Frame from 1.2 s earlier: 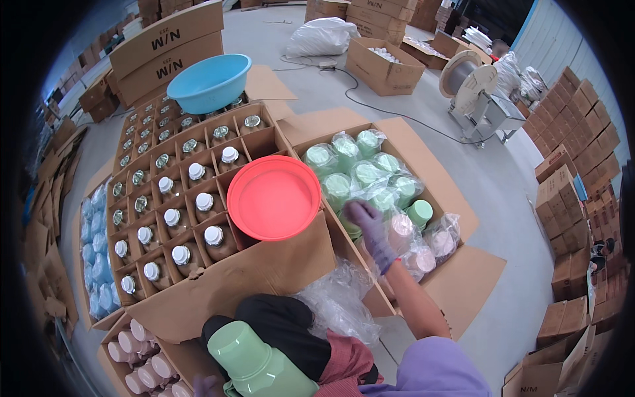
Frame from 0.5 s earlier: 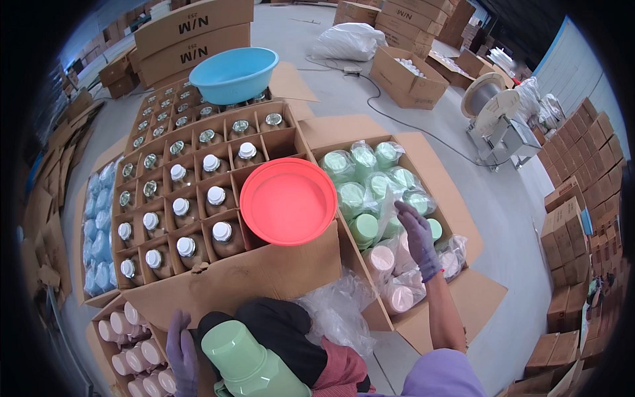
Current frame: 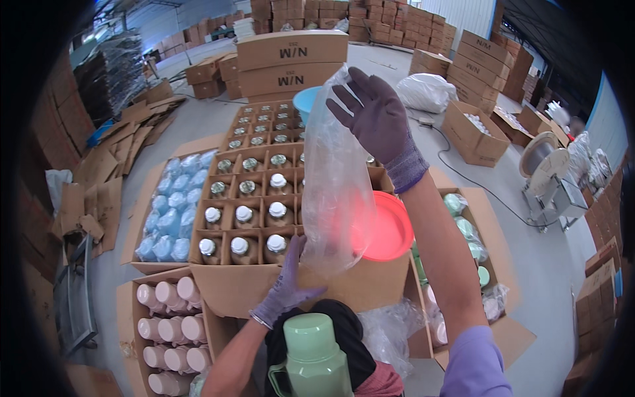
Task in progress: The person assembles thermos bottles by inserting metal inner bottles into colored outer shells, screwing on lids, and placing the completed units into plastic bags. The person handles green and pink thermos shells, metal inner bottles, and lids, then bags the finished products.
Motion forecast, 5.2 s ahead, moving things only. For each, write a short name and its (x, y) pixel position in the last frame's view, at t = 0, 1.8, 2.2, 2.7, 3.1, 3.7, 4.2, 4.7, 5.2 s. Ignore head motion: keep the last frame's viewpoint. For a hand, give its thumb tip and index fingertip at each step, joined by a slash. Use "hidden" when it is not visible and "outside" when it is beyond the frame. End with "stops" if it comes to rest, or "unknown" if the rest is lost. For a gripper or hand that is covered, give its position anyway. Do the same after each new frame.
green thermos: (317, 367) (326, 366) (288, 384) outside (194, 388) (183, 389) stops
clear plastic bag: (335, 184) (317, 361) (281, 388) outside (192, 387) (183, 389) stops
pink thermos shell: (171, 384) (171, 384) (171, 384) (171, 384) (171, 384) (171, 389) (186, 348) (302, 374) (316, 382)
pink cup lid: (159, 383) (159, 383) (159, 383) (159, 383) (159, 383) (164, 388) outside (228, 318) (383, 228)
pink round base cap with black center: hidden hidden hidden hidden hidden hidden (192, 303) (299, 350) (307, 365)
left hand: (318, 277)/(298, 236) outside outside/(278, 387) outside outside (175, 384)/(155, 387) outside (227, 334)/(217, 313) (283, 358)/(297, 349)
right hand: (378, 89)/(354, 72) outside outside/(359, 389) (255, 384)/(244, 379) (277, 367)/(266, 362) (268, 370)/(254, 365) (209, 344)/(209, 309) (329, 365)/(323, 333) (379, 248)/(386, 237)

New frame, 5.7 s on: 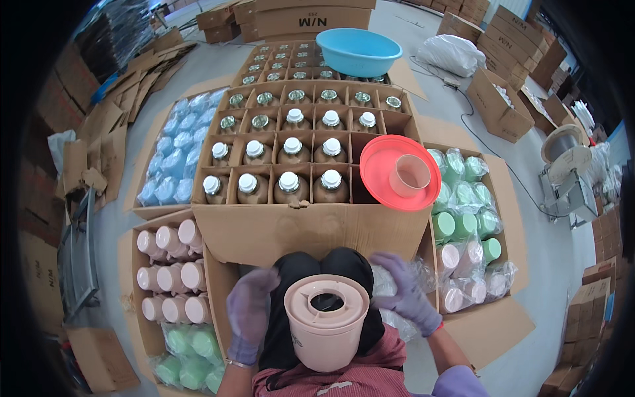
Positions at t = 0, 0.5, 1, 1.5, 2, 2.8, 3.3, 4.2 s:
pink thermos shell: (325, 335) (325, 335) (325, 335) (325, 335) (325, 335) (289, 347) (301, 314) (276, 244)
pink round base cap with black center: (326, 302) (328, 292) (304, 225) (268, 170) stops
silver inner bottle with white stopper: (330, 186) (330, 186) (330, 186) (336, 189) (330, 218) (343, 354) (331, 280) (307, 227)
left hand: (263, 288)/(278, 272) (304, 306)/(292, 263) (306, 244)/(290, 223) (254, 202)/(250, 201) (284, 200)/(319, 196) (256, 347)/(250, 329) (308, 298)/(307, 275) (315, 254)/(320, 237)
right hand: (361, 314)/(362, 267) (356, 299)/(348, 270) (308, 237)/(311, 225) (329, 194)/(330, 172) (341, 240)/(346, 212) (332, 373)/(330, 333) (312, 328)/(322, 239) (268, 238)/(297, 170)

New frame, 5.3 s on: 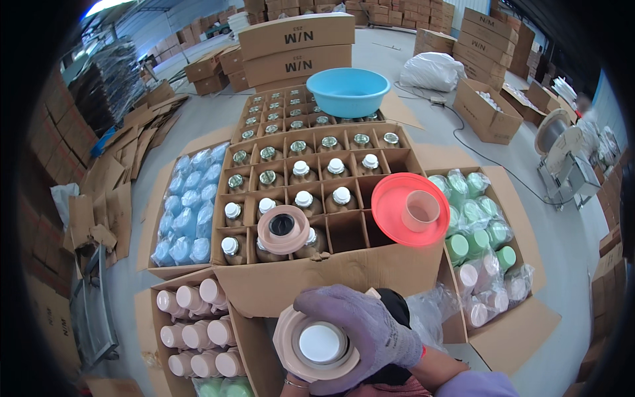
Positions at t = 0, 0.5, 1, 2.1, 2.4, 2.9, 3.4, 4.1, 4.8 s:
pink thermos shell: (319, 342) (347, 336) (296, 292) (350, 340) (354, 353) (325, 331) (390, 382) hidden hidden
silver inner bottle with white stopper: (321, 342) (374, 316) (303, 270) (379, 325) (362, 338) (378, 362) (386, 374) hidden hidden
right hand: (312, 378)/(297, 300) (349, 350)/(369, 261) (281, 303)/(280, 236) (353, 356)/(371, 288) (337, 368)/(366, 320) (372, 359)/(393, 307) (418, 360)/(406, 335) (386, 352)/(379, 339) (376, 357)/(385, 348)

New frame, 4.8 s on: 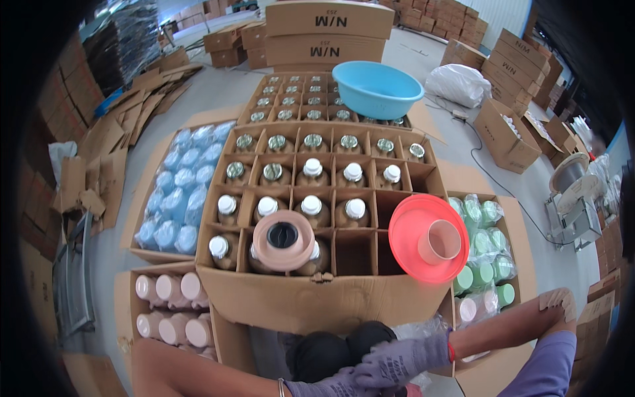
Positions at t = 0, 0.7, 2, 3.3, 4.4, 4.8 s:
pink round base cap with black center: (283, 238) (283, 238) (360, 317) (340, 389) (326, 235) (326, 235)
left hand: outside/(394, 396) outside (364, 373)/(358, 339) outside/(337, 388) outside/(358, 385) outside/(359, 391)
right hand: (367, 394)/(377, 385) outside/(351, 383) (357, 342)/(341, 303) (369, 378)/(353, 354) outside/(365, 368) outside/(332, 381)

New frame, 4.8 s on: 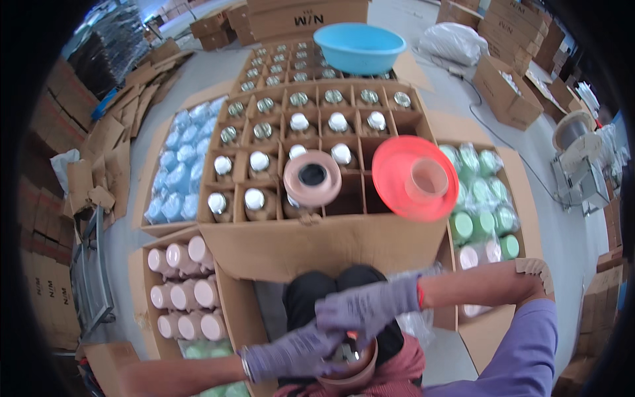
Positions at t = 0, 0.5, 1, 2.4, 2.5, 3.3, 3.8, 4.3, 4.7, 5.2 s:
pink thermos shell: (349, 367) (352, 353) (354, 338) (347, 354) (347, 351) (345, 356) (346, 361) (378, 363) (356, 378) (377, 359)
pink round base cap with black center: (313, 177) (313, 177) (313, 177) (307, 180) (318, 175) (342, 320) (339, 335) (417, 355) (395, 382) (418, 350)
silver inner bottle with white stopper: (347, 349) (346, 347) (345, 345) (353, 337) (355, 335) hidden hidden hidden hidden hidden
left hand: (348, 368)/(353, 334) (336, 365)/(347, 344) (339, 363)/(360, 337) (351, 358)/(361, 345) (345, 352)/(356, 338) (322, 355)/(338, 316) (339, 365)/(343, 329) (349, 347)/(356, 341) (349, 339)/(360, 339) (356, 356)/(361, 344)
right hand: (359, 342)/(324, 321) (341, 362)/(326, 336) (320, 267)/(316, 245) (313, 191)/(311, 166) (313, 189)/(306, 163) (373, 279)/(360, 271) (348, 318)/(333, 310) (408, 335)/(411, 307) (375, 384)/(355, 357) (404, 335)/(406, 304)

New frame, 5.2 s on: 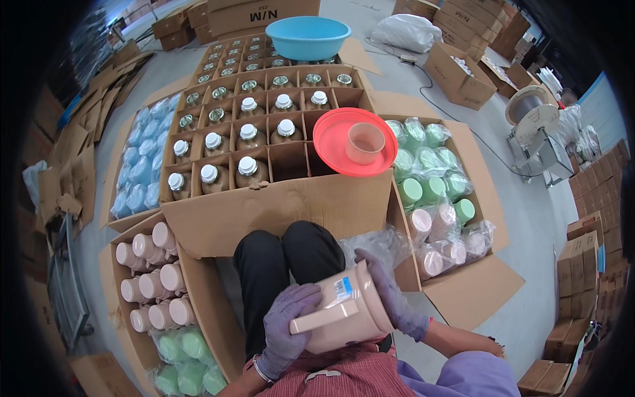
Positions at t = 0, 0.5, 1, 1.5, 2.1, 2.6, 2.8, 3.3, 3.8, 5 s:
pink thermos shell: (335, 314) (330, 291) (328, 296) (314, 300) (238, 224) (241, 211) (267, 291) (304, 312) stops
pink cup lid: (364, 143) (364, 143) (364, 143) (364, 143) (364, 142) (324, 214) (302, 230) (290, 254) stops
pink round base cap with black center: (375, 298) (375, 276) (370, 284) (331, 256) (193, 211) (180, 204) hidden hidden hidden hidden
clear plastic bag: hidden hidden hidden hidden hidden hidden hidden hidden (406, 182) (283, 158)
left hand: (310, 308)/(314, 295) (312, 290)/(321, 272) (301, 279)/(308, 266) (273, 294)/(261, 262) (219, 264)/(228, 258) (215, 250)/(220, 252) (217, 260)/(210, 251) (238, 320)/(238, 301) (211, 281)/(224, 278) (255, 204)/(254, 187)
right hand: (358, 285)/(354, 254) (370, 248)/(353, 234) (366, 296)/(352, 242) (324, 263)/(308, 246) (355, 167)/(367, 149) (314, 225)/(310, 186) (289, 196)/(272, 205) (354, 183)/(346, 176) (393, 176)/(395, 174) (313, 191)/(311, 166)

